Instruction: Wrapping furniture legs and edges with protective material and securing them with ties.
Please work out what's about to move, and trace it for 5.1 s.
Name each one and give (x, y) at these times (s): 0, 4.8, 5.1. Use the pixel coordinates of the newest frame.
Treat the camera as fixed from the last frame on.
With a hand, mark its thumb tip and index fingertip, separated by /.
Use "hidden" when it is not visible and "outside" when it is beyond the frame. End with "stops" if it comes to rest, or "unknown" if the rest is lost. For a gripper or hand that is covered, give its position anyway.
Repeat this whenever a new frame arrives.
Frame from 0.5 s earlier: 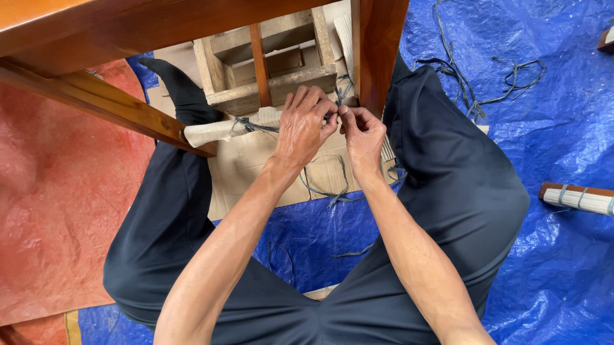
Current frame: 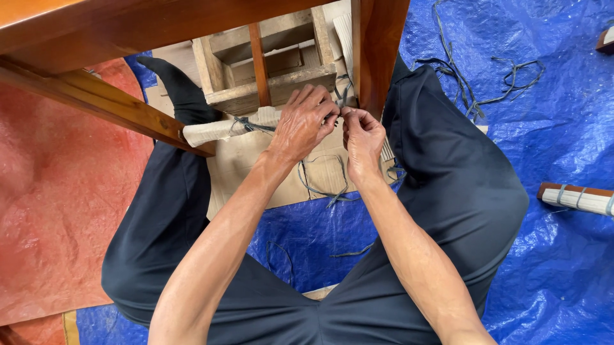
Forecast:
short grey tie strip: (339, 115) (306, 110) (306, 110)
right hand: (346, 110)/(342, 114) (336, 182)/(336, 162) (336, 179)/(339, 159)

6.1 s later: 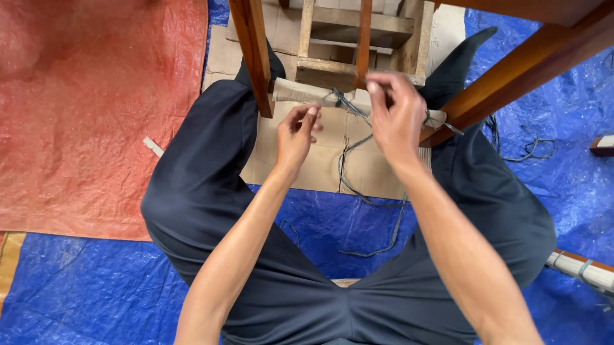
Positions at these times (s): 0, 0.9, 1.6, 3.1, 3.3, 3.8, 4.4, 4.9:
short grey tie strip: (331, 103) (316, 100) (305, 114) (307, 84) (306, 83) (311, 82) (305, 93) (311, 95)
left hand: (314, 110)/(320, 110) (308, 111)/(315, 118) (312, 81)/(306, 82) (316, 79)/(301, 81) (316, 78)/(301, 75) (312, 78)/(302, 72) (304, 99)/(299, 98) (303, 85)/(310, 103)
right hand: (370, 86)/(368, 80) (329, 74)/(331, 79) (304, 130)/(301, 137) (315, 94)/(312, 87) (312, 87)/(312, 85) (311, 87)/(311, 95) (308, 95)/(308, 94) (310, 98)/(313, 90)

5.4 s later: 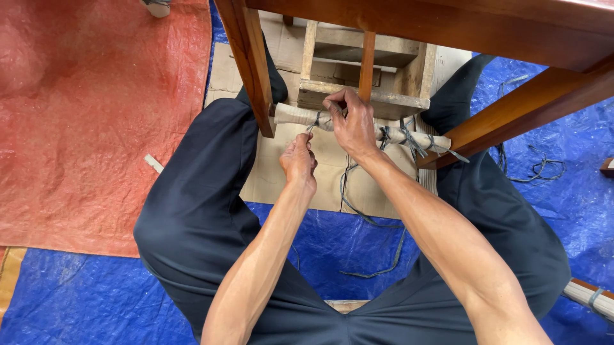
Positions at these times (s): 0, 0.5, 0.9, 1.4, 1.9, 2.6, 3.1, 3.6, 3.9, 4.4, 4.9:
short grey tie strip: (316, 121) (315, 122) (315, 104) (315, 117) (314, 120) (317, 118) (317, 121) (318, 119) (320, 115) (319, 118) (319, 127)
left hand: (306, 133)/(311, 137) (312, 131)/(309, 136) (314, 97)/(310, 97) (313, 120)/(309, 117) (312, 123)/(309, 117) (315, 121)/(307, 119) (310, 115)/(312, 109) (312, 117)/(307, 113) (310, 117)/(305, 111) (306, 118)/(302, 113) (298, 185)/(298, 175)
right hand: (326, 101)/(332, 101) (315, 106)/(320, 104) (317, 118)/(315, 115) (315, 110)/(319, 117) (316, 120)/(321, 120) (320, 114)/(322, 109) (320, 115)/(324, 111) (322, 116)/(322, 111) (329, 111)/(331, 106) (333, 112)/(339, 106) (374, 185)/(376, 182)

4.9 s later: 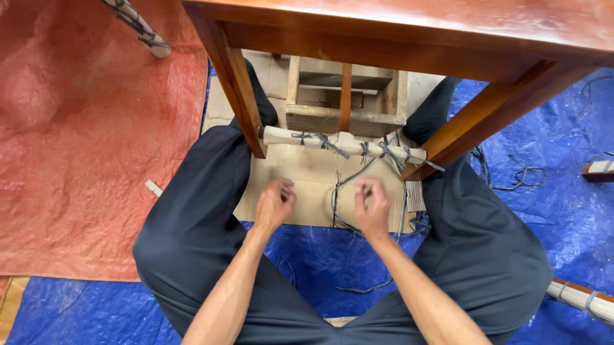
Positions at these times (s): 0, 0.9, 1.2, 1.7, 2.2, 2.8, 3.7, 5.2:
grey tie strip with frayed end: (418, 225) (422, 226) (417, 226) (331, 218) (308, 198) (311, 186) (289, 137) (285, 131)
left hand: (291, 192)/(290, 183) (304, 225)/(302, 217) (304, 226)/(303, 219) (309, 215)/(315, 221) (299, 207)/(309, 213) (304, 183)/(313, 182) (290, 143)/(297, 146) (290, 105)/(282, 108)
right hand: (360, 187)/(361, 183) (389, 223)/(407, 217) (392, 222)/(410, 220) (327, 248)/(323, 238) (324, 243)/(324, 230) (315, 170)/(308, 174) (298, 113)/(309, 114) (292, 170)/(288, 174)

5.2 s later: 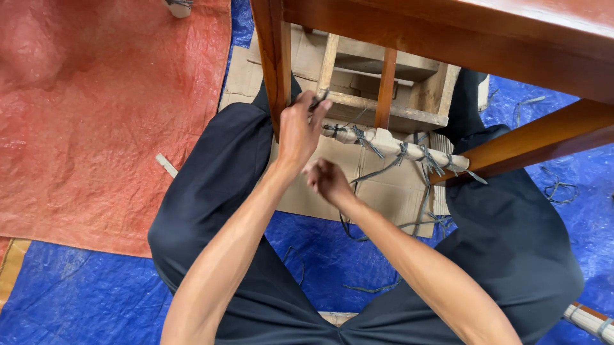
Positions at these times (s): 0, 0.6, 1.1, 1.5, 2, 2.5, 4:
grey tie strip with frayed end: (316, 129) (304, 123) (318, 128) (304, 134) (311, 123) (312, 129) (311, 121)
left hand: (327, 103)/(316, 104) (299, 123)/(295, 125) (296, 158)/(302, 166) (298, 140)/(293, 147) (293, 124)/(300, 117) (310, 128)/(308, 128) (290, 131)/(295, 136)
right hand: (315, 168)/(310, 172) (313, 122)/(311, 118) (324, 97)/(329, 105) (309, 125)/(310, 123) (310, 123)/(315, 128) (314, 132)/(313, 126) (312, 114)/(319, 114)

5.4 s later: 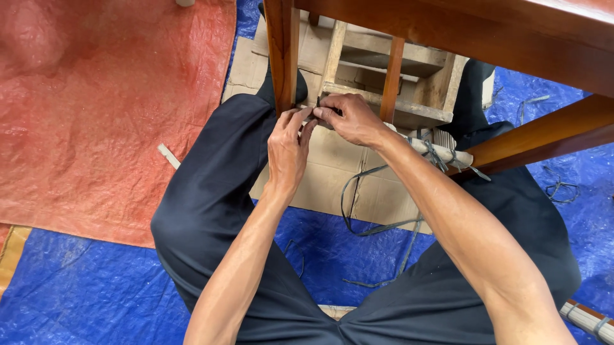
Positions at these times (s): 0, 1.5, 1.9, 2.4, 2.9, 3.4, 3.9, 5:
grey tie strip with frayed end: (315, 112) (319, 110) (318, 107) (321, 113) (322, 117) (320, 114) (322, 115) (299, 97)
left hand: (313, 120)/(309, 108) (315, 113)/(307, 103) (314, 105)/(313, 103) (315, 108)/(315, 105) (314, 113)/(313, 107) (316, 112)/(309, 106) (313, 116)/(307, 106) (313, 228)/(309, 215)
right hand: (315, 111)/(323, 117) (322, 117)/(320, 106) (324, 116)/(324, 106) (324, 116)/(328, 107) (324, 119)/(326, 109) (323, 117)/(326, 110) (331, 118)/(336, 113) (315, 245)/(316, 231)

